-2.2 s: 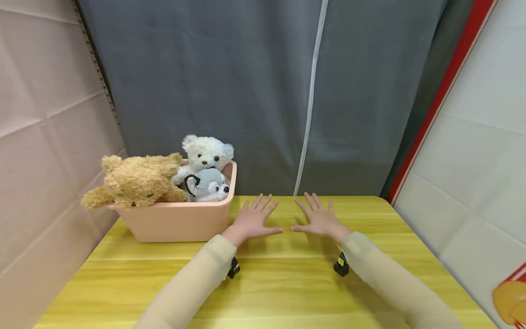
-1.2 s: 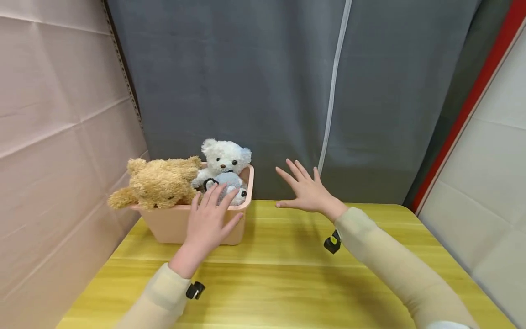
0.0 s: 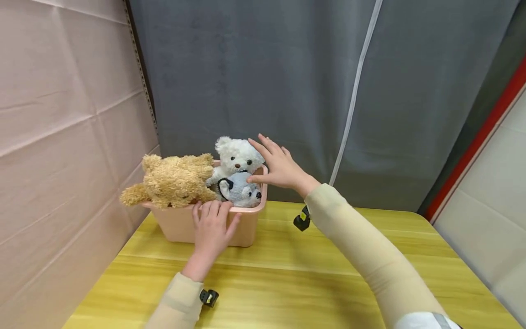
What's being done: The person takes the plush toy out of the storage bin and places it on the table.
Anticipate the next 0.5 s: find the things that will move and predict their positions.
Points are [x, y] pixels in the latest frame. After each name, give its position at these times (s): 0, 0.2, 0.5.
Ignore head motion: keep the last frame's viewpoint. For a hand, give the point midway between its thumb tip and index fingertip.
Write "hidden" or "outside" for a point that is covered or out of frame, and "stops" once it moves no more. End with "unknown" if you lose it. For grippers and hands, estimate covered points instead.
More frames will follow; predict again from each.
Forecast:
right hand: [247, 160] [224, 164] [185, 183]

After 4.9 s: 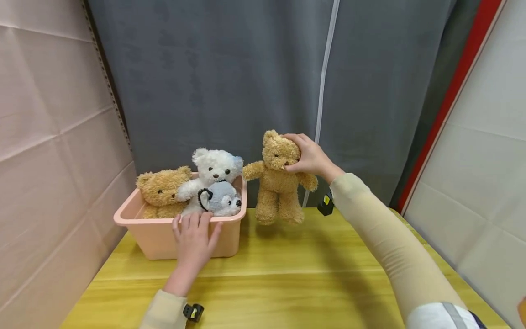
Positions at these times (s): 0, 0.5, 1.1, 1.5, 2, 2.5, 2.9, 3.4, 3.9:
tan teddy bear: [279, 179] [275, 194] [276, 196] [274, 200] [274, 200] [273, 202] [274, 200] [268, 208] [268, 208]
right hand: [283, 152] [278, 171] [277, 176] [273, 184] [272, 179] [276, 178] [278, 174] [242, 155] [215, 154]

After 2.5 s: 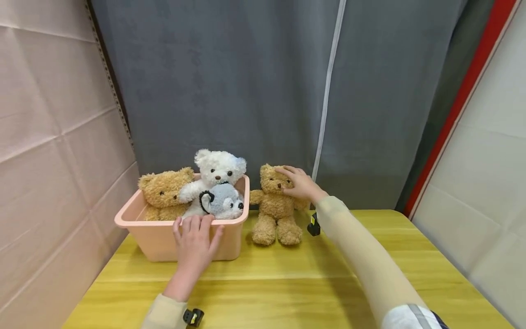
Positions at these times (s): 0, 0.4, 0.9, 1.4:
right hand: [280, 180] [282, 176] [244, 157] [217, 155]

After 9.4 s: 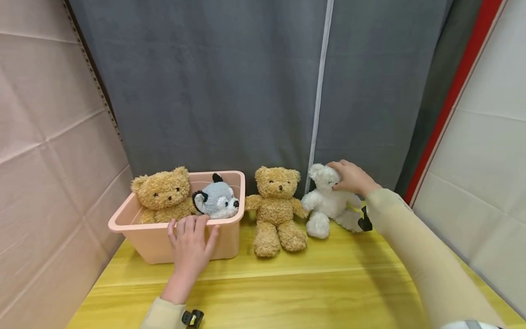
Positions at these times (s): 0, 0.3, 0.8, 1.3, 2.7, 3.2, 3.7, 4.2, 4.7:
right hand: [331, 177] [327, 179] [329, 177] [333, 173] [219, 193] [209, 201] [206, 204] [207, 203] [207, 194]

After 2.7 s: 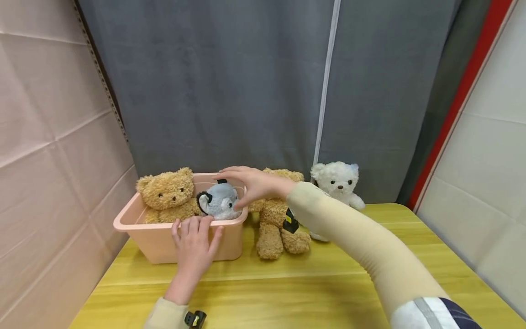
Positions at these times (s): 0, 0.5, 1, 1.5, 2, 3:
grey and white husky plush: [219, 203] [219, 203] [218, 204] [218, 205] [218, 201] [224, 185]
right hand: [223, 194] [213, 202] [209, 205] [210, 204] [211, 195] [220, 162]

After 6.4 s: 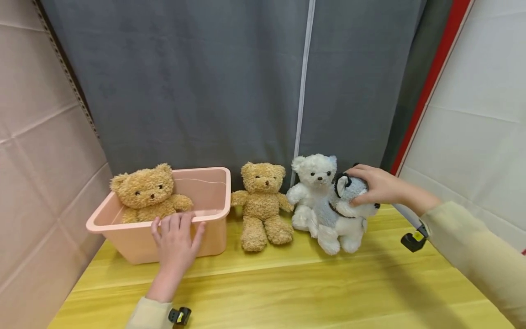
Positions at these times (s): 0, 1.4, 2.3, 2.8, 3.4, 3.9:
grey and white husky plush: [345, 212] [313, 263] [273, 273] stops
right hand: [349, 189] [309, 239] [259, 257] [260, 250] [261, 243] [240, 208]

